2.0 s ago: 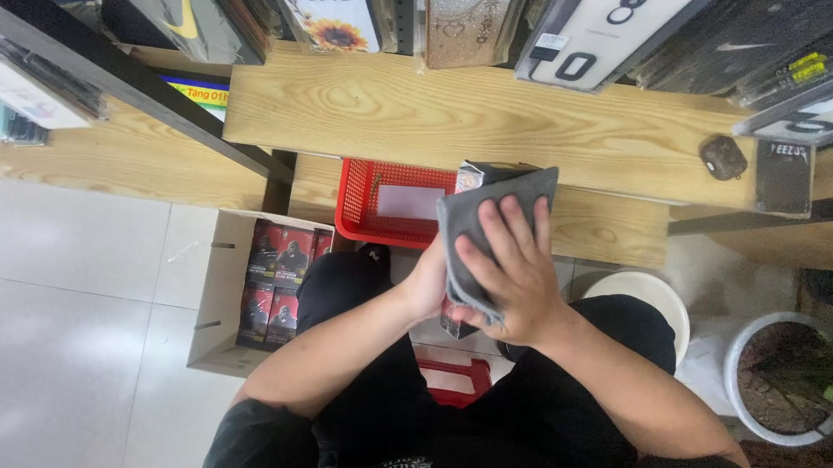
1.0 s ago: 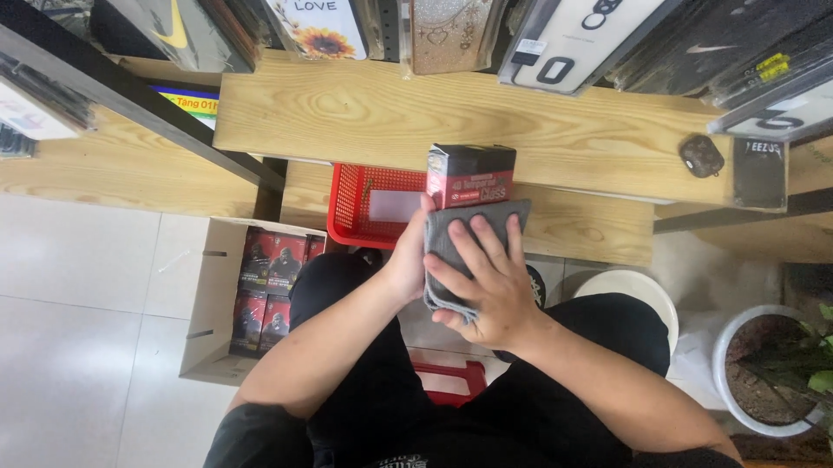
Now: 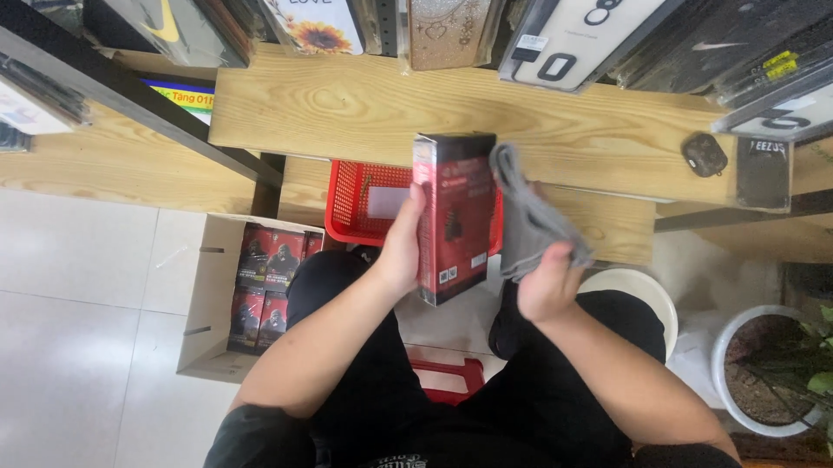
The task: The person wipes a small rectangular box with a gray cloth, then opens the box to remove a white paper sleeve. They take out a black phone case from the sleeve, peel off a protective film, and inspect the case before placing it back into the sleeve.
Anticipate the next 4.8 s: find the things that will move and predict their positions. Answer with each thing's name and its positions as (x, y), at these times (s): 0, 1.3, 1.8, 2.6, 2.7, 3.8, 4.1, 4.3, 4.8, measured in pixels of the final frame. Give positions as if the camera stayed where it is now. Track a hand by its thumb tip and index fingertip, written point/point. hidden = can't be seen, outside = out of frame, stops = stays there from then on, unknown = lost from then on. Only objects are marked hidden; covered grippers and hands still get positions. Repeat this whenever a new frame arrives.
red and black tempered glass box: (456, 217) (479, 237) (476, 222) (495, 260) (491, 257) (508, 258) (494, 247) (494, 258) (496, 266)
folded gray cloth: (531, 221) (551, 202) (584, 187) (544, 248) (534, 271) (566, 224) (569, 259) (537, 274) (544, 247)
left hand: (425, 175)/(469, 171) (466, 220)/(479, 167) (479, 263)/(474, 174) (502, 301)/(509, 213) (500, 300)/(506, 211) (503, 313)/(518, 220) (500, 288)/(505, 199) (505, 304)/(513, 214) (503, 309)/(516, 220)
right hand: (564, 246)/(540, 190) (625, 185)/(571, 146) (594, 199)/(598, 161) (552, 303)/(520, 237) (544, 329)/(511, 262) (573, 226)/(536, 197) (590, 301)/(554, 235) (549, 328)/(508, 269) (552, 290)/(520, 229)

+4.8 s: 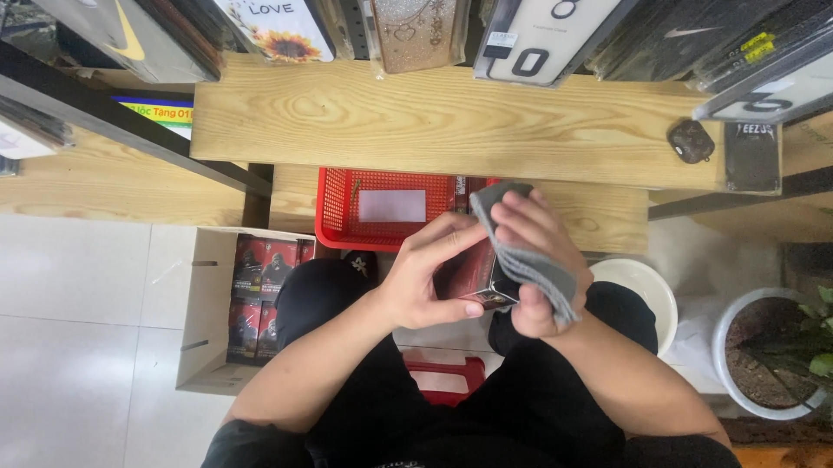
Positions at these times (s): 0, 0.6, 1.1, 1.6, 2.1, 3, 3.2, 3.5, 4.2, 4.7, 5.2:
red and black tempered glass box: (475, 269) (460, 256) (420, 216) (463, 273) (439, 233) (457, 264) (461, 258) (436, 227) (450, 255) (471, 216) (451, 192)
folded gray cloth: (521, 248) (540, 213) (431, 262) (491, 215) (523, 222) (496, 203) (521, 209) (462, 280) (474, 227) (536, 158) (458, 252)
left hand: (484, 313)/(493, 221) (449, 279)/(478, 190) (376, 181)/(437, 170) (466, 238)/(501, 234) (407, 196)/(427, 166) (447, 221)/(450, 176) (449, 219)/(448, 173) (412, 188)/(410, 152) (440, 210)/(445, 165) (464, 173)/(465, 129) (430, 154)/(433, 125)
right hand: (529, 293)/(497, 230) (559, 180)/(536, 174) (396, 319)/(379, 272) (476, 251)/(478, 183) (550, 230)/(525, 182) (491, 230)/(474, 181) (539, 205)/(507, 167) (475, 341)/(440, 279) (464, 273)/(445, 216) (557, 148)/(520, 121) (452, 300)/(424, 253)

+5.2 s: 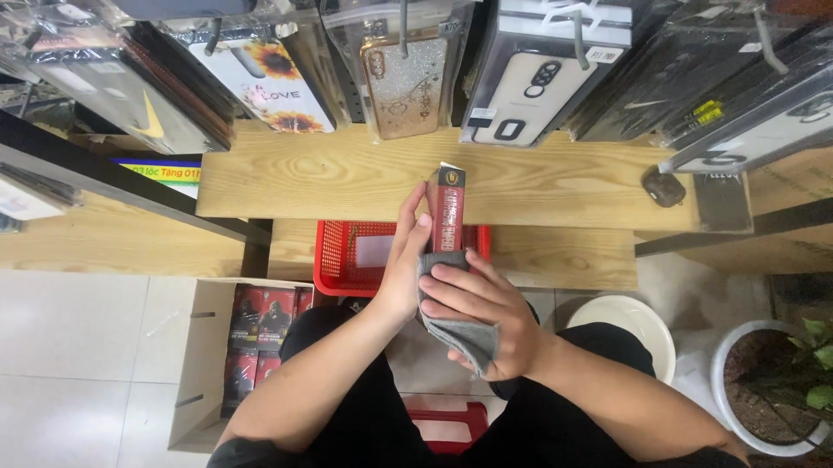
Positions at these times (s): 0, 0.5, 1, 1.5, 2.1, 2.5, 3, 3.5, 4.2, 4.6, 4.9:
red and black tempered glass box: (446, 246) (445, 254) (465, 294) (458, 275) (449, 265) (471, 306) (428, 234) (422, 247) (427, 253) (416, 245) (419, 242)
folded gray cloth: (456, 306) (445, 335) (492, 265) (530, 223) (449, 283) (501, 242) (517, 252) (461, 289) (471, 266) (468, 297) (503, 275)
left hand: (426, 214)/(427, 185) (416, 216)/(420, 184) (455, 254)/(453, 201) (465, 267)/(445, 196) (426, 243)/(464, 230) (499, 317)/(498, 248) (400, 223)/(415, 205) (410, 208)/(421, 192) (414, 211)/(429, 201) (403, 198)/(424, 212) (398, 199)/(410, 198)
right hand: (452, 353)/(424, 307) (434, 386)/(407, 337) (480, 304)/(463, 255) (555, 212)/(562, 210) (428, 329)/(431, 268) (499, 276)/(495, 207) (529, 279)/(512, 222) (453, 333)/(438, 274) (468, 306)/(451, 251) (472, 334)/(440, 286) (499, 315)/(458, 268)

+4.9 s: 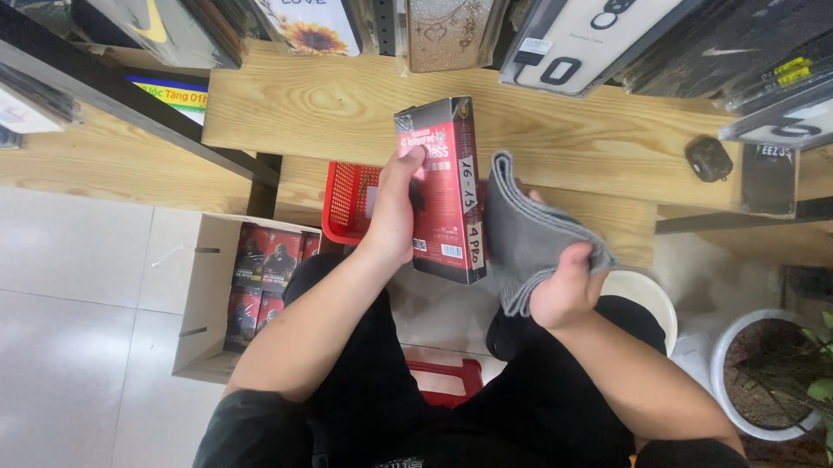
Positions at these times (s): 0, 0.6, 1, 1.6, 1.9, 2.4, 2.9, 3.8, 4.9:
red and black tempered glass box: (441, 192) (442, 197) (433, 186) (440, 198) (439, 198) (446, 196) (427, 183) (408, 164) (397, 170)
folded gray cloth: (536, 234) (539, 229) (520, 245) (512, 245) (514, 248) (517, 243) (512, 246) (481, 230) (470, 228)
left hand: (424, 141)/(435, 143) (432, 147)/(436, 132) (419, 139)/(423, 123) (433, 175)/(434, 150) (429, 175)/(435, 152) (437, 165)/(441, 152) (416, 138)/(423, 124) (378, 123)/(379, 118) (363, 131)/(361, 121)
right hand: (528, 276)/(485, 223) (580, 249)/(565, 224) (552, 242)/(502, 224) (484, 229)/(490, 232) (478, 234)/(490, 237) (476, 226)/(486, 227) (477, 235)/(476, 218) (494, 263)/(468, 212) (467, 250)/(465, 201)

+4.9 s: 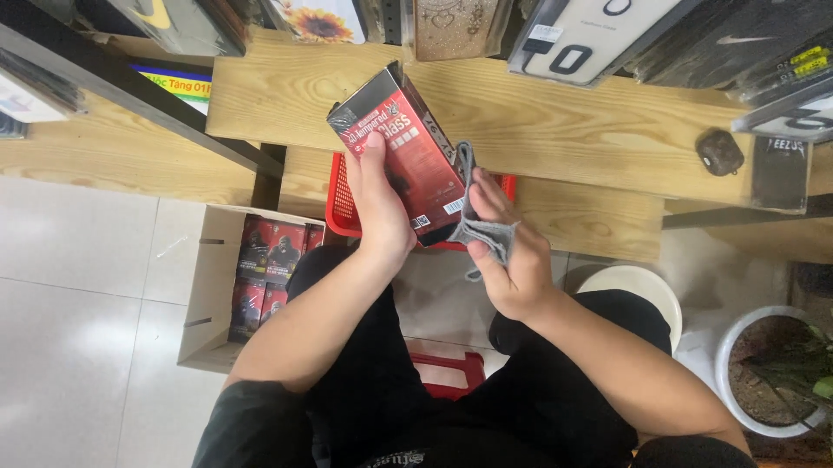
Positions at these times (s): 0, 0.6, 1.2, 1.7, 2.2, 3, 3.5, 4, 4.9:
red and black tempered glass box: (404, 159) (401, 156) (391, 142) (414, 169) (414, 155) (442, 181) (458, 194) (486, 216) (486, 214)
folded gray cloth: (478, 218) (467, 209) (549, 167) (504, 215) (546, 182) (517, 229) (526, 209) (574, 173) (568, 184)
left hand: (371, 117)/(368, 108) (370, 115)/(385, 121) (346, 106)/(381, 111) (402, 152)/(366, 119) (387, 119)/(371, 100) (423, 138)/(432, 130) (451, 152)/(455, 141) (488, 188)/(475, 177) (477, 170)/(457, 162)
right hand: (474, 241)/(473, 191) (469, 221)/(476, 177) (593, 169)/(577, 131) (496, 225)/(471, 211) (565, 177)/(573, 166) (516, 254)/(486, 199) (525, 238)/(500, 170) (578, 182)/(563, 134) (607, 188)/(560, 132)

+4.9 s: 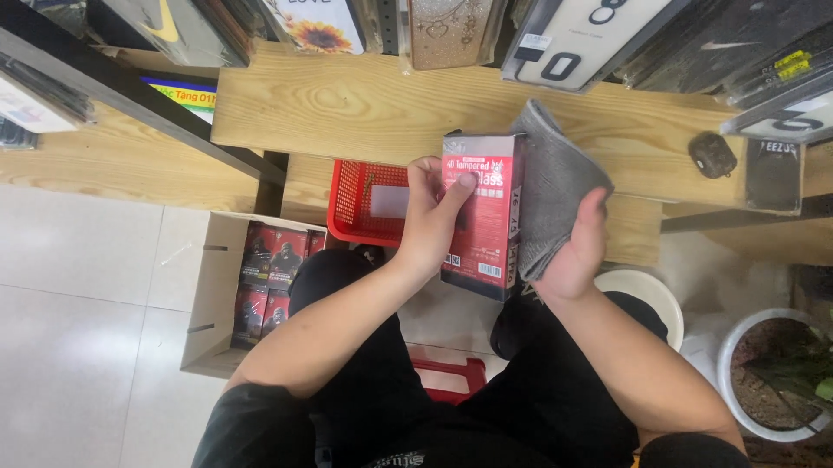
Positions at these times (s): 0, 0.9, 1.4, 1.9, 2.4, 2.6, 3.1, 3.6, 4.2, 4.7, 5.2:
red and black tempered glass box: (479, 216) (441, 185) (479, 238) (458, 195) (495, 227) (501, 218) (500, 222) (509, 213) (504, 221) (500, 228) (424, 168)
folded gray cloth: (556, 185) (439, 254) (512, 185) (454, 226) (564, 170) (585, 191) (544, 226) (587, 182) (562, 199) (560, 210) (458, 241)
left hand: (470, 174)/(451, 166) (391, 131)/(462, 146) (480, 184)/(514, 186) (422, 151)/(469, 159) (489, 218)/(515, 172) (495, 241)/(515, 174) (500, 250)/(521, 184) (490, 247)/(514, 176) (494, 249)/(515, 181) (493, 245)/(518, 186) (380, 128)/(436, 119)
right hand: (592, 187)/(548, 135) (404, 315)/(398, 251) (474, 229)/(502, 152) (422, 277)/(417, 215) (590, 176)/(569, 124) (610, 232)/(565, 159) (550, 300)/(516, 204) (606, 183)/(610, 138) (578, 235)/(533, 174) (580, 242)/(529, 179) (445, 305)/(429, 235)

